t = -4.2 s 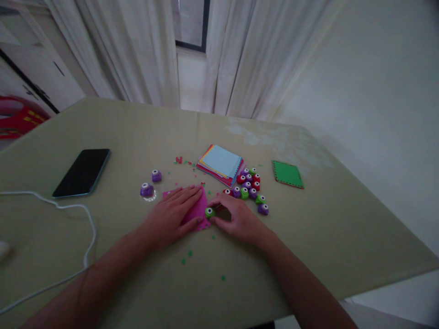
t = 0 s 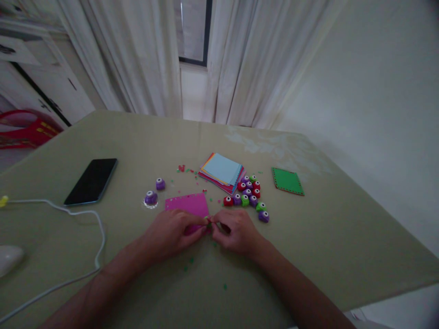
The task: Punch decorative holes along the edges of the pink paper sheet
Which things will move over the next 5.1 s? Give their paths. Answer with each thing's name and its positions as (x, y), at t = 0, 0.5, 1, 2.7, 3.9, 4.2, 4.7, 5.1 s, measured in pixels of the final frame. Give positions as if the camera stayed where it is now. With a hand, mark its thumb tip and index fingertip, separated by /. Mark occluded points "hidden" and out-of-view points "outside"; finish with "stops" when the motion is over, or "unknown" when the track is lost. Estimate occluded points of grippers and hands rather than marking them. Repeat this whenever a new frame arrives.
green craft punch: (209, 223) (207, 219) (210, 221) (255, 212) stops
purple craft punch: (151, 197) (151, 197) (151, 197) (171, 185) (214, 209) (215, 211) (214, 213) (214, 217)
left hand: (204, 228)/(209, 229) (203, 221)/(208, 216) (199, 220)/(206, 203) unknown
right hand: (214, 226)/(211, 228) (214, 226)/(206, 213) (211, 226)/(209, 217) (168, 189)/(165, 179) (214, 215)/(214, 205) (213, 217)/(212, 208) (215, 220)/(212, 211) (218, 223)/(212, 214)

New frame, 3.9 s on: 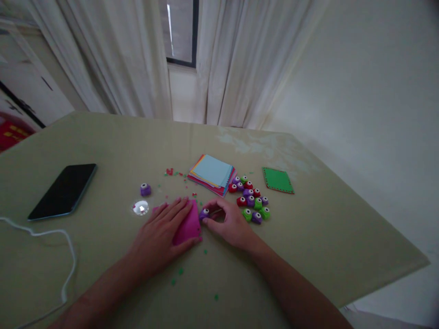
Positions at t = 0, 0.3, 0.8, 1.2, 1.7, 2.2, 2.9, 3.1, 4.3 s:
purple craft punch: (204, 214) (205, 216) (204, 219) (205, 222) (204, 225) (200, 224) (199, 226) (199, 226) (201, 221)
left hand: (197, 239)/(193, 202) (199, 237)/(193, 202) (200, 237)/(193, 202) (200, 236)/(193, 203) (194, 229)/(193, 203) (199, 240)/(196, 204) unknown
right hand: (204, 220)/(204, 210) (203, 222)/(202, 213) (205, 225)/(202, 215) (208, 228)/(202, 219) (206, 229)/(200, 221) (199, 229)/(197, 221) (198, 232)/(197, 222) (200, 231)/(200, 218) (202, 228)/(195, 214)

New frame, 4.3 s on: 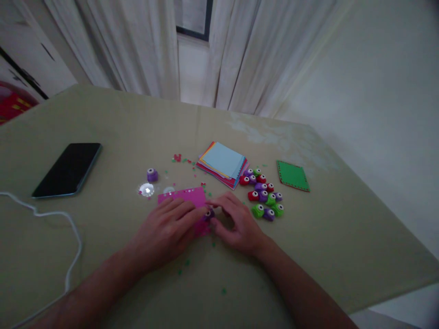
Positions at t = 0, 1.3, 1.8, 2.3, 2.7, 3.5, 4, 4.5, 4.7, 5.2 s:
purple craft punch: (209, 215) (242, 199) stops
purple craft punch: (152, 175) hidden (222, 210) (217, 210) (215, 213) (213, 218) (209, 212) stops
left hand: (193, 220)/(207, 212) (198, 232)/(205, 200) (205, 234)/(208, 200) (202, 232)/(209, 200) (202, 232)/(209, 200) (203, 232)/(208, 199) (204, 233)/(210, 199) (204, 233)/(209, 199) (204, 232)/(210, 199) (205, 229)/(213, 203)
right hand: (211, 222)/(204, 207) (146, 179)/(148, 173) (221, 212)/(216, 201) (216, 217)/(211, 205) (214, 220)/(209, 209) (214, 222)/(210, 214) (214, 218)/(207, 209) (213, 218)/(207, 210) (213, 218)/(206, 209) (218, 214)/(210, 203)

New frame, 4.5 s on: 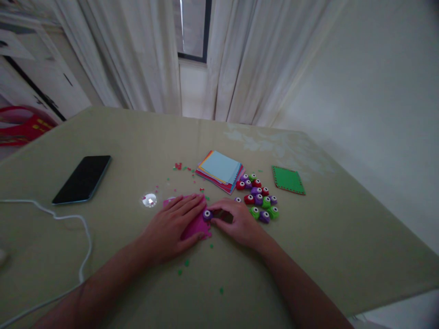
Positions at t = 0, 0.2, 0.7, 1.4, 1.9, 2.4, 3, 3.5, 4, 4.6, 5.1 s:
left hand: (204, 234)/(208, 202) (203, 234)/(209, 202) (204, 230)/(211, 205) (201, 226)/(206, 205) (203, 233)/(206, 204) (202, 227)/(210, 212) (207, 233)/(208, 206) (207, 232)/(208, 205) (202, 222)/(204, 206) (207, 232)/(206, 205) (208, 232)/(207, 204)
right hand: (211, 220)/(206, 212) (211, 219)/(205, 212) (216, 216)/(209, 206) (213, 222)/(205, 207) (211, 221)/(205, 210) (215, 220)/(205, 206) (212, 221)/(203, 208) (212, 223)/(205, 208) (219, 209)/(229, 219) (196, 191)/(212, 216) (204, 213)/(208, 214)

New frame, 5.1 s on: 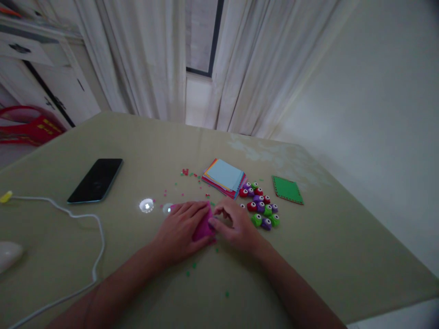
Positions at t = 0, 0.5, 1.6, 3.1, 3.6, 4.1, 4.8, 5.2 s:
purple craft punch: (214, 222) (226, 213) (233, 213) (219, 218) (219, 219) (218, 223) (217, 226) (218, 222)
right hand: (211, 217)/(215, 218) (222, 212)/(223, 210) (238, 209)/(228, 200) (218, 223)/(215, 215) (218, 224)/(215, 215) (218, 227)/(215, 219) (220, 230)/(215, 222) (218, 226)/(215, 217)

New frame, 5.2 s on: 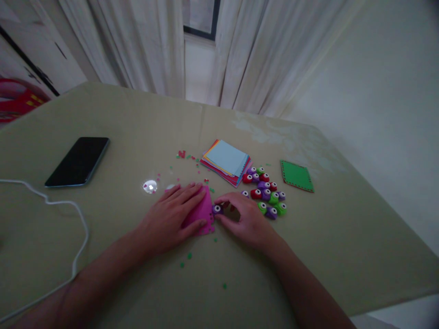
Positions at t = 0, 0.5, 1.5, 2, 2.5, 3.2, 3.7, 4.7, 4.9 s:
purple craft punch: (217, 210) (214, 208) (211, 209) (210, 209) (212, 211) (213, 208) (225, 198) (242, 187) (242, 187)
left hand: (205, 221)/(208, 191) (206, 221)/(208, 191) (206, 221)/(207, 191) (206, 219)/(210, 192) (208, 208)/(212, 208) (207, 219)/(208, 191) (207, 222)/(208, 188) (207, 224)/(209, 190) (207, 235)/(211, 198)
right hand: (217, 215)/(213, 205) (214, 213)/(212, 205) (213, 214)/(208, 209) (214, 214)/(209, 213) (213, 215)/(215, 218) (214, 213)/(212, 206) (221, 202)/(221, 195) (257, 180)/(259, 175) (275, 174)/(273, 173)

